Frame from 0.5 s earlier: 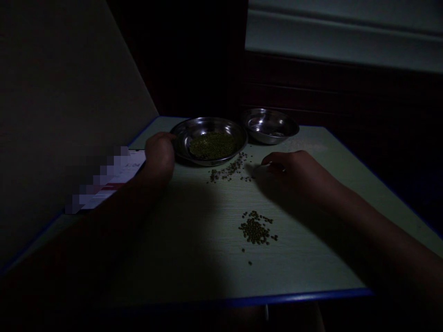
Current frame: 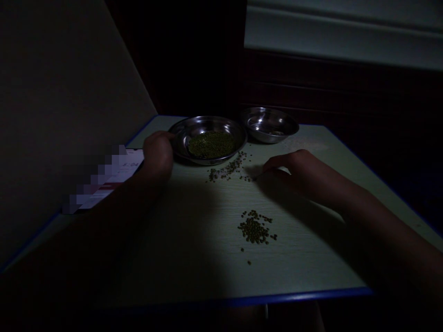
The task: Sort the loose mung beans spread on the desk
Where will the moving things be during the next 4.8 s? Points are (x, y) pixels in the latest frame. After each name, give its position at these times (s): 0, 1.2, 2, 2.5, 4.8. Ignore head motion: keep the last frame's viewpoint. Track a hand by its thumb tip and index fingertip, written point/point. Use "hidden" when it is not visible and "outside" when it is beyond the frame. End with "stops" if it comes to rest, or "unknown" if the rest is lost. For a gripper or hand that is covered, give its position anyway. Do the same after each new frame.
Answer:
small clear plastic scraper: (260, 176) (262, 180) (259, 177) (260, 177) (251, 171)
right hand: (273, 172)/(255, 177) (275, 176)/(257, 178) (271, 176)/(254, 177) (272, 175)/(255, 173) (267, 176)/(247, 173)

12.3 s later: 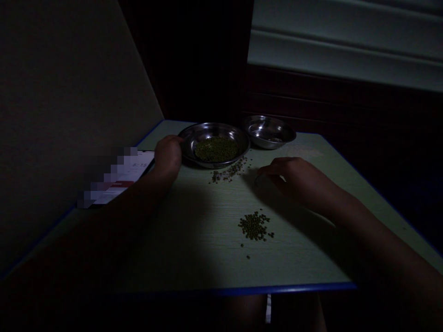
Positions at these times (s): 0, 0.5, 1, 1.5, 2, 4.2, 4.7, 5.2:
steel dish of mung beans: (214, 145) (214, 145) (214, 145) (214, 145) (214, 145) hidden hidden (230, 286)
small clear plastic scraper: (262, 176) (263, 183) (265, 171) (251, 173) (271, 166) (246, 195) (272, 178) (252, 190)
right hand: (272, 177)/(256, 183) (274, 180)/(257, 182) (274, 176)/(258, 171) (259, 177)/(247, 171) (276, 168)/(266, 162) (245, 206)/(245, 194) (262, 188)/(264, 174) unknown

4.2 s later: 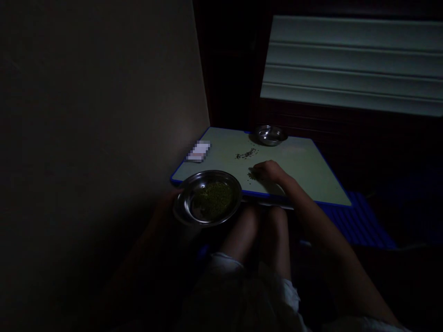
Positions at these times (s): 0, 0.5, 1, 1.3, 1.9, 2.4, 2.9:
small clear plastic scraper: (252, 172) (269, 163) (256, 169) (248, 172) (233, 183) (238, 173) (255, 172)
right hand: (251, 177)/(252, 172) (262, 168)/(265, 161) unknown

